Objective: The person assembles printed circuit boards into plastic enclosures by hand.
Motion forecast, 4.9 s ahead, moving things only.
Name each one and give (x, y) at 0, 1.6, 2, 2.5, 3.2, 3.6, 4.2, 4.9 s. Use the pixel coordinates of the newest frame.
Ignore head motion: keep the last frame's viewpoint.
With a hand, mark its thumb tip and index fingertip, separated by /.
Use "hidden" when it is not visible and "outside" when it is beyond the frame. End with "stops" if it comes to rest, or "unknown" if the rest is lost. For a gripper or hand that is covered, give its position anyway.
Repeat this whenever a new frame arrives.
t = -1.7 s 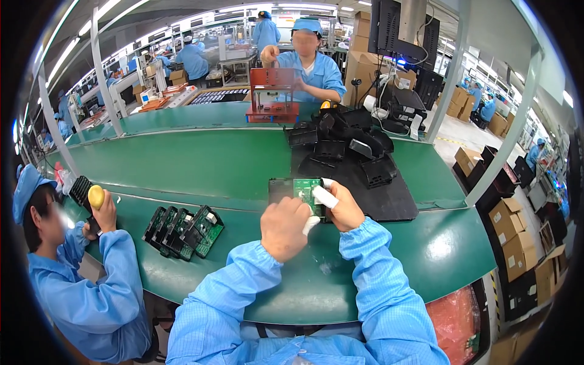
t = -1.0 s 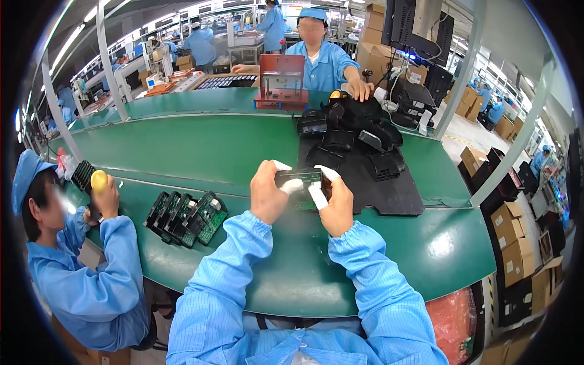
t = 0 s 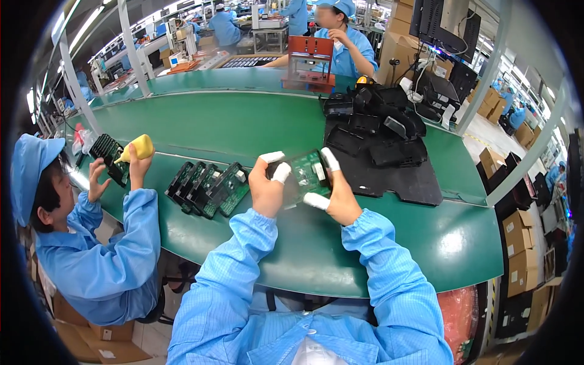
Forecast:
black enclosure with green circuit board fitted: (302, 178) (261, 195) (208, 183) stops
black plastic enclosure: (387, 153) (387, 153) (387, 153) (387, 153) (387, 153) (365, 177) (288, 216) (363, 196)
green circuit board: hidden (464, 348) (464, 348) (464, 348) (457, 343) (461, 340) (471, 268) (425, 222)
pink bubble wrap sheet: (456, 321) (456, 321) (456, 321) (456, 321) (456, 321) (456, 321) (445, 299) (434, 268)
left hand: (286, 165)/(280, 154) (247, 189)/(247, 177) (281, 171)/(280, 150) (346, 144)/(354, 138) (315, 145)/(304, 135) (309, 149)/(303, 143) (273, 238)/(288, 210) (346, 226)/(358, 167)
right hand: (306, 195)/(328, 149) (362, 209)/(378, 188) (354, 237)/(351, 225) (448, 311)/(453, 309) (461, 345)/(464, 344) (467, 346)/(469, 344) (487, 267)/(492, 258) (426, 221)/(426, 206)

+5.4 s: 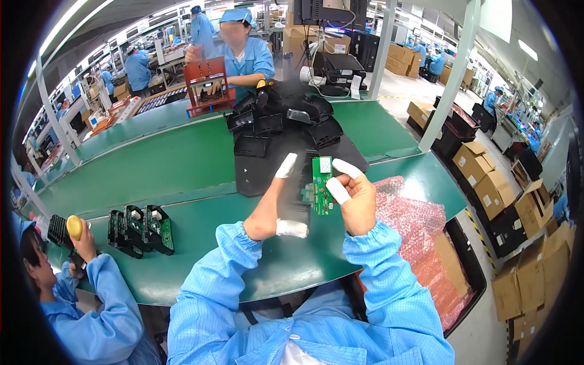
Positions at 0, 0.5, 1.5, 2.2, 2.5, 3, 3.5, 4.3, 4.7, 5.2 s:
black plastic enclosure: (297, 193) (304, 189) (218, 176) (237, 195) (234, 191) (229, 197) (215, 183) (197, 191) (166, 212) (207, 229)
green circuit board: (322, 185) (322, 183) (230, 177) (244, 190) (239, 186) (230, 195) (217, 177) (200, 184) (166, 215) (189, 219)
pink bubble wrap sheet: (412, 235) (412, 235) (412, 235) (412, 235) (412, 235) (412, 235) (412, 235) (412, 235) (412, 235) (427, 221)
left hand: (309, 233)/(294, 157) (306, 232)/(289, 157) (218, 191)/(203, 172) (252, 213)/(254, 209) (255, 213)/(253, 203) (238, 196)/(228, 186) (217, 191)/(210, 184) (199, 193)/(194, 190) (158, 213)/(150, 209) (162, 217)/(157, 208)
right hand: (329, 183)/(334, 164) (324, 180)/(331, 157) (247, 197)/(254, 172) (263, 186)/(260, 185) (257, 191)/(260, 177) (248, 199)/(253, 181) (244, 203)/(260, 176) (257, 197)/(263, 180) (295, 214)/(291, 203) (402, 232)/(415, 216)

